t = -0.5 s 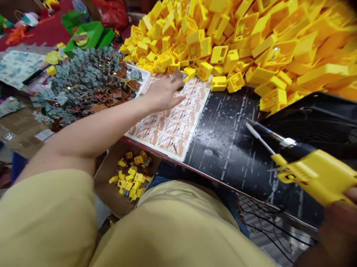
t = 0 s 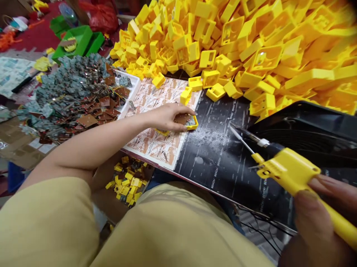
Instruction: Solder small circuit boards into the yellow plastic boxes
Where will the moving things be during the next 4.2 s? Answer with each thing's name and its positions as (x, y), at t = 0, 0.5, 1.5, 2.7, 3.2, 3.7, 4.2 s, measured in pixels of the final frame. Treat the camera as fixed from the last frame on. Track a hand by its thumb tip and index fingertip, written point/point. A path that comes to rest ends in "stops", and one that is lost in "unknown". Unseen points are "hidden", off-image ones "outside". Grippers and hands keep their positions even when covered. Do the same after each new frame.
yellow soldering gun: hidden (266, 153) (240, 151) (231, 161) (201, 148) (221, 139) (214, 145)
yellow plastic box: (191, 122) (193, 125) (214, 160) (208, 165) (198, 167) (193, 160) (193, 160)
yellow plastic box: (163, 132) (166, 127) (169, 128) (169, 128) (169, 128) (156, 111) (152, 110)
small wired circuit board: hidden (166, 65) hidden (177, 161) (180, 163) (190, 154) (182, 155)
small wired circuit board: hidden (166, 115) (163, 98) stops
small wired circuit board: hidden (167, 126) (151, 108) stops
left hand: (185, 123)/(192, 112) (173, 74)/(175, 59) (191, 138)/(197, 121) (174, 154)/(179, 154) (171, 149)/(176, 136) (155, 123)/(167, 120) (186, 141)/(195, 144)

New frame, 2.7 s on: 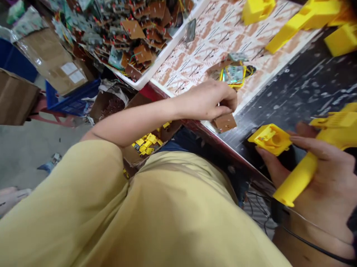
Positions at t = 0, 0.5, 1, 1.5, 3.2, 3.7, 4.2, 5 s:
yellow soldering gun: (332, 141) (309, 103) outside outside (325, 179) outside outside outside
yellow plastic box: (271, 139) (269, 134) (261, 124) stops
yellow plastic box: (234, 75) (234, 75) (227, 40) (216, 43) stops
small wired circuit board: (225, 122) (242, 121) (283, 107) (270, 105) hidden hidden hidden hidden
left hand: (226, 112)/(232, 114) (236, 99)/(251, 84) (221, 58)/(237, 61) (341, 63)/(307, 92) (239, 111)/(237, 112) (241, 109)/(236, 111) (236, 118)/(232, 120) (236, 118)/(232, 121)
right hand: (257, 151)/(295, 129) (244, 122)/(268, 113) (284, 109)/(335, 98) (262, 120)/(314, 104) (313, 183)/(324, 190) (337, 203)/outside (321, 203)/outside (319, 210)/outside

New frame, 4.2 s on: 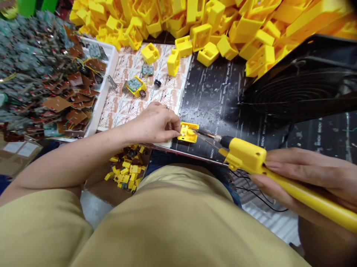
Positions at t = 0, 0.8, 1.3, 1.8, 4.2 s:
yellow soldering gun: (255, 162) (255, 163) (271, 138) (288, 111) (262, 135)
yellow plastic box: (173, 62) (173, 62) (173, 62) (197, 90) (197, 115)
left hand: (176, 132)/(174, 135) (175, 132)/(175, 135) (182, 100)/(180, 95) (188, 87)/(200, 69) (188, 106)/(190, 107)
right hand: (243, 173)/(254, 165) (241, 181)/(253, 178) unknown

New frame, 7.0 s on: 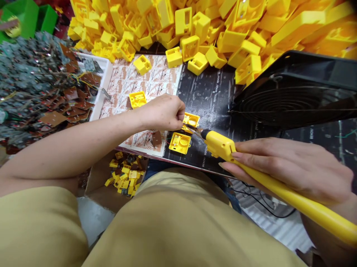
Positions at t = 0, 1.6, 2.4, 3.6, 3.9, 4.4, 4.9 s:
yellow soldering gun: (228, 151) (281, 124) (196, 79) (228, 116) (204, 97) (232, 116) (277, 147)
yellow plastic box: (198, 63) (198, 63) (187, 102) (184, 120) (185, 119) (191, 119) (191, 119)
small wired circuit board: hidden hidden (155, 99) (147, 118) hidden hidden hidden
left hand: (176, 123)/(177, 125) (181, 83)/(181, 85) (162, 88)/(166, 86) (160, 118)/(160, 117) (173, 111)/(175, 113) (178, 117)/(178, 118) (178, 117)/(177, 120)
right hand: (225, 161)/(234, 162) (253, 153)/(287, 115) (185, 110)/(183, 95) (202, 136)/(203, 126) (184, 126)/(187, 112) unknown

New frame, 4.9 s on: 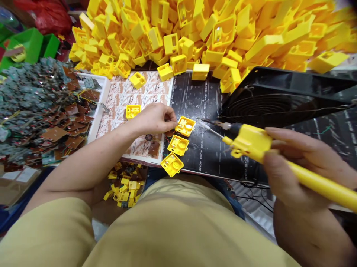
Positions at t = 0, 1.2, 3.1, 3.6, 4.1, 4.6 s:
yellow soldering gun: (260, 147) (219, 152) (220, 144) (240, 137) (214, 100) (192, 67)
yellow plastic box: (137, 80) (137, 80) (137, 80) (137, 80) (175, 86) (175, 96)
left hand: (173, 125)/(173, 128) (175, 127)/(174, 127) (177, 122)/(178, 122) (173, 103)/(173, 98) (173, 74)/(182, 81) (181, 92)/(186, 85)
right hand: (258, 151)/(273, 128) (217, 163)/(225, 165) (214, 157)/(222, 160) (235, 149)/(256, 121) unknown

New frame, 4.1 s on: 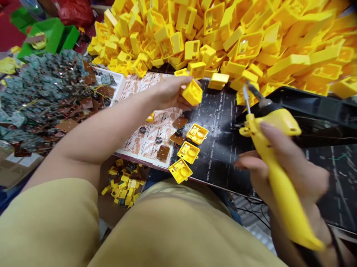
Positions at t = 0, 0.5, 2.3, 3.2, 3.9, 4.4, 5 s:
yellow soldering gun: (236, 114) (216, 78) (189, 91) (204, 101) (191, 92) (194, 101) (219, 134)
yellow plastic box: (192, 93) (193, 105) (182, 112) (200, 122) stops
yellow plastic box: (150, 117) (150, 117) (150, 117) (150, 117) (174, 115) (172, 123) (171, 122)
left hand: (191, 80)/(199, 88) (199, 100)/(205, 93) (144, 120)/(152, 129) (156, 118)/(160, 117) (162, 117)/(168, 115) (161, 119)/(163, 119) (158, 125)/(161, 126)

